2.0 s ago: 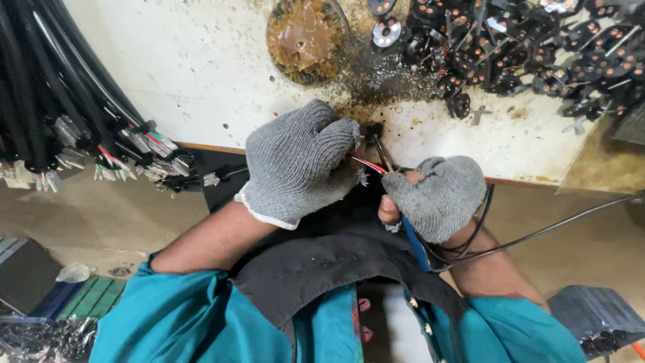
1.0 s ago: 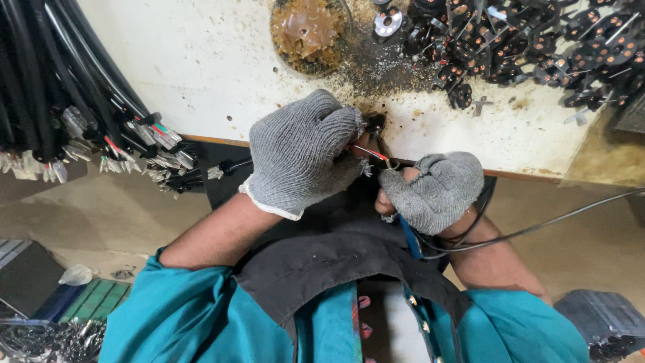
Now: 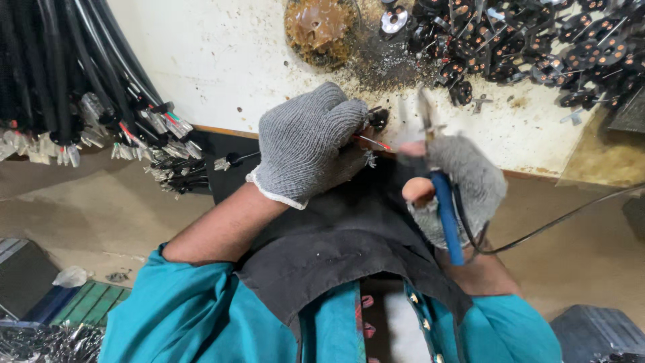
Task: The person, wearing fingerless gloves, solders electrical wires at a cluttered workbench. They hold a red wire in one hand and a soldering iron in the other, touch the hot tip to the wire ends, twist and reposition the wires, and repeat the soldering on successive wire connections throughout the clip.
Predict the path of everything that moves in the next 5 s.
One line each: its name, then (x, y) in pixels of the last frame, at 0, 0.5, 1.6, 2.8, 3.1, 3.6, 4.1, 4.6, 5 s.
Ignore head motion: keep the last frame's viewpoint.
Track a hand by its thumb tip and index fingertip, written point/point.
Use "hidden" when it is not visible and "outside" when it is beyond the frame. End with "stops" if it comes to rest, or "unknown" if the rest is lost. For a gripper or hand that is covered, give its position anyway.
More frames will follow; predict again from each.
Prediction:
blue-handled soldering iron: (439, 176) (443, 146) (463, 187) (460, 156) (458, 157) (463, 149) (452, 150) (448, 153) (449, 158)
black cable with red and green wires: (365, 139) (368, 140) (374, 159) (373, 151) (374, 157) (234, 47) (243, 42) (300, 156) (351, 160)
round black contact disc: (378, 118) (378, 118) (377, 118) (378, 112) (374, 115) outside outside (335, 116) (383, 140)
left hand: (366, 144)/(354, 126) (371, 144)/(359, 124) (357, 159)/(362, 140) (363, 161)/(359, 146) (374, 166)/(359, 154) (266, 43)/(251, 55) (270, 38)/(255, 51) (320, 168)/(307, 159) (361, 188)/(350, 172)
right hand: (409, 171)/(423, 159) (387, 140)/(429, 123) (391, 171)/(402, 164) (389, 155)/(398, 149) (392, 161)/(402, 152) (400, 120)/(411, 121) (395, 128)/(401, 126) (383, 139)/(399, 125) (380, 144)/(397, 129)

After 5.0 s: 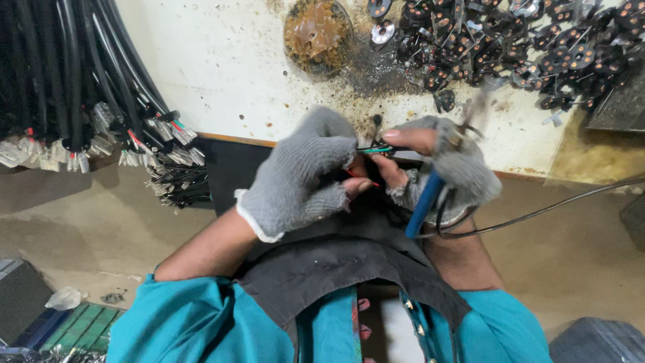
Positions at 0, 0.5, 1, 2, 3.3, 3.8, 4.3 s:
blue-handled soldering iron: (443, 164) (406, 146) (401, 148) (395, 200) (393, 199) (524, 168) (483, 103)
black cable with red and green wires: (351, 166) (344, 135) (348, 130) (351, 136) (352, 131) (352, 128) (352, 126)
round black contact disc: (381, 147) (357, 128) (357, 126) (359, 131) (358, 128) stops
left hand: (361, 192)/(349, 177) (340, 150)/(336, 134) (351, 132)/(342, 127) (350, 150)/(346, 135) (348, 153)/(345, 128) (350, 138)/(341, 130) (351, 136)/(342, 128)
right hand: (378, 152)/(394, 138) (363, 141)/(377, 132) (361, 143)/(372, 132) (377, 197)/(377, 181) (374, 196)/(378, 183) (453, 153)/(481, 134) (448, 76)/(462, 68)

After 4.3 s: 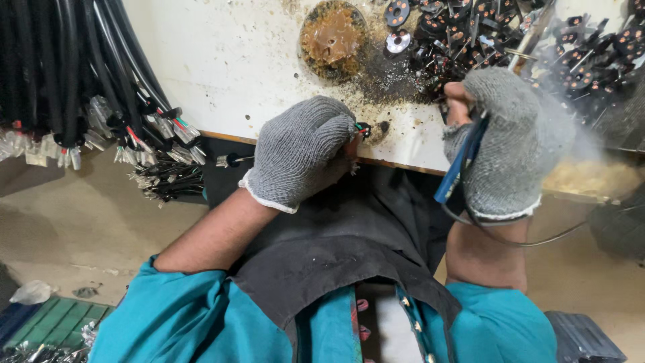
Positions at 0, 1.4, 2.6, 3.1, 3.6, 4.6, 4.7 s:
blue-handled soldering iron: (486, 116) (422, 148) (449, 166) (441, 171) (419, 166) (450, 171) (457, 172)
black cable with red and green wires: (356, 130) (356, 131) (361, 133) (290, 164) hidden hidden hidden
round black contact disc: (363, 130) (363, 131) (381, 139) (320, 135) hidden hidden hidden
round black contact disc: hidden (376, 137) (391, 127) (389, 126) (386, 128) (379, 131) (379, 131)
left hand: (353, 140)/(345, 132) (355, 140)/(345, 131) (365, 146)/(355, 138) (311, 181)/(320, 153) (579, 81)/(597, 29) (266, 153)/(268, 135) (310, 196)/(313, 170)
right hand: (453, 87)/(468, 81) (384, 139)/(385, 135) (382, 155)/(402, 143) (376, 164)/(399, 137) (394, 141)/(396, 124) (385, 169)/(400, 145) (383, 182)/(396, 160)

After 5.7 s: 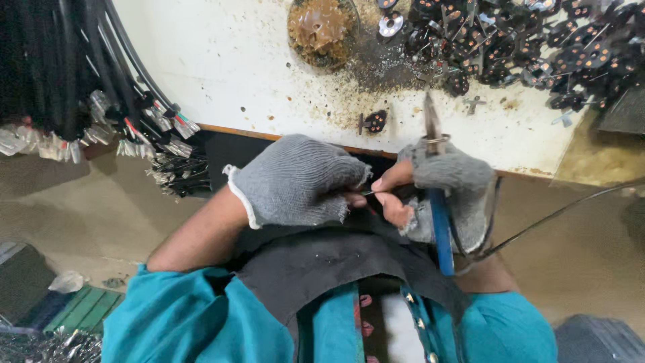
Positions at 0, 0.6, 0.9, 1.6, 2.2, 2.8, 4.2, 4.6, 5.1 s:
blue-handled soldering iron: (436, 185) (453, 169) (451, 169) (424, 151) (448, 167) (415, 195) (414, 197) (407, 200) (406, 196)
black cable with red and green wires: (361, 195) (360, 172) (349, 172) (256, 63) (340, 133) (348, 138) (357, 133) (357, 135) (359, 130)
left hand: (346, 210)/(346, 187) (363, 186)/(356, 168) (361, 180)/(344, 170) (284, 61)/(272, 61) (352, 147)/(345, 135) (356, 159)/(348, 130) (359, 154)/(348, 128) (358, 158)/(349, 126) (358, 145)/(347, 127)
right hand: (380, 195)/(386, 187) (396, 190)/(388, 194) (379, 168)/(376, 174) (387, 143)/(396, 134) (401, 187)/(409, 157) (390, 184)/(403, 176) (392, 190)/(398, 173) (386, 196)/(387, 180) (390, 187)/(391, 173)

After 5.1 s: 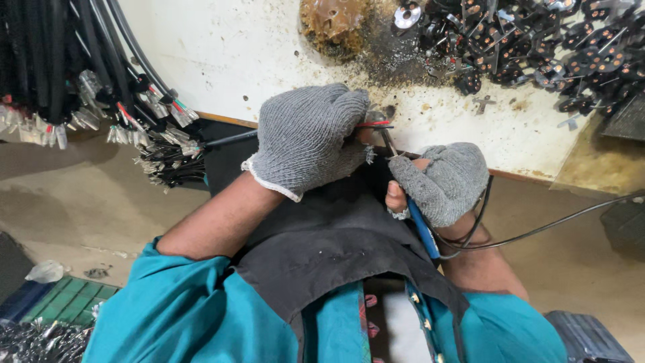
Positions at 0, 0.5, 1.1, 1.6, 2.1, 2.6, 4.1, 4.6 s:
blue-handled soldering iron: (407, 194) (452, 150) (458, 126) (450, 161) (460, 160) (484, 153) (452, 159) (429, 143)
black cable with red and green wires: (363, 125) (361, 123) (365, 125) (373, 136) (369, 142) (377, 144) (303, 129) (368, 144)
round black contact disc: (375, 118) (375, 117) (376, 117) (383, 118) (379, 108) (390, 109) (340, 104) (382, 141)
left hand: (361, 141)/(351, 121) (363, 139)/(355, 115) (366, 139)/(356, 119) (359, 154)/(362, 127) (372, 151)/(372, 133) (389, 155)/(387, 141) (327, 141)/(310, 140) (364, 175)/(357, 163)
right hand: (390, 184)/(393, 170) (429, 139)/(450, 115) (384, 137)/(421, 107) (388, 140)/(394, 138) (391, 151)/(401, 148) (412, 146)/(421, 142) (392, 138)/(406, 123) (380, 147)/(386, 129)

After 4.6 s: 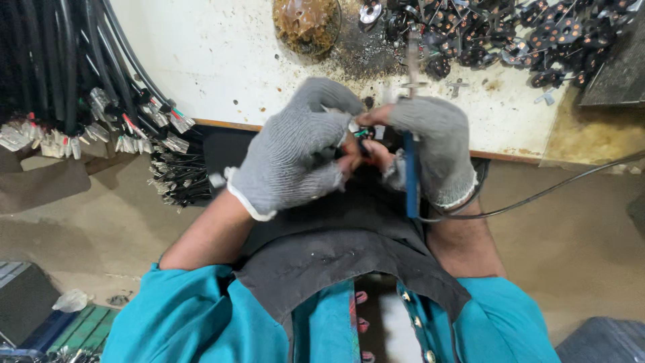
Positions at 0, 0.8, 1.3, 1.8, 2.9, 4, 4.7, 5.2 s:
blue-handled soldering iron: (411, 131) (394, 128) (396, 127) (399, 134) (394, 193) (394, 192) (505, 126) (506, 107)
black cable with red and green wires: (353, 136) (343, 122) (345, 121) (345, 120) (348, 124) (349, 123) stops
round black contact disc: (365, 131) (351, 117) (350, 117) (351, 117) (354, 118) stops
left hand: (350, 165)/(342, 152) (337, 144)/(332, 129) (342, 143)/(340, 123) (341, 135)/(337, 125) (347, 137)/(345, 111) (348, 146)/(346, 109) (347, 137)/(345, 112) (347, 132)/(345, 116)
right hand: (366, 139)/(370, 122) (352, 130)/(362, 109) (355, 135)/(364, 112) (363, 163)/(373, 125) (375, 173)/(384, 192) (377, 193)/(377, 184) (438, 106)/(480, 105) (455, 90)/(504, 80)

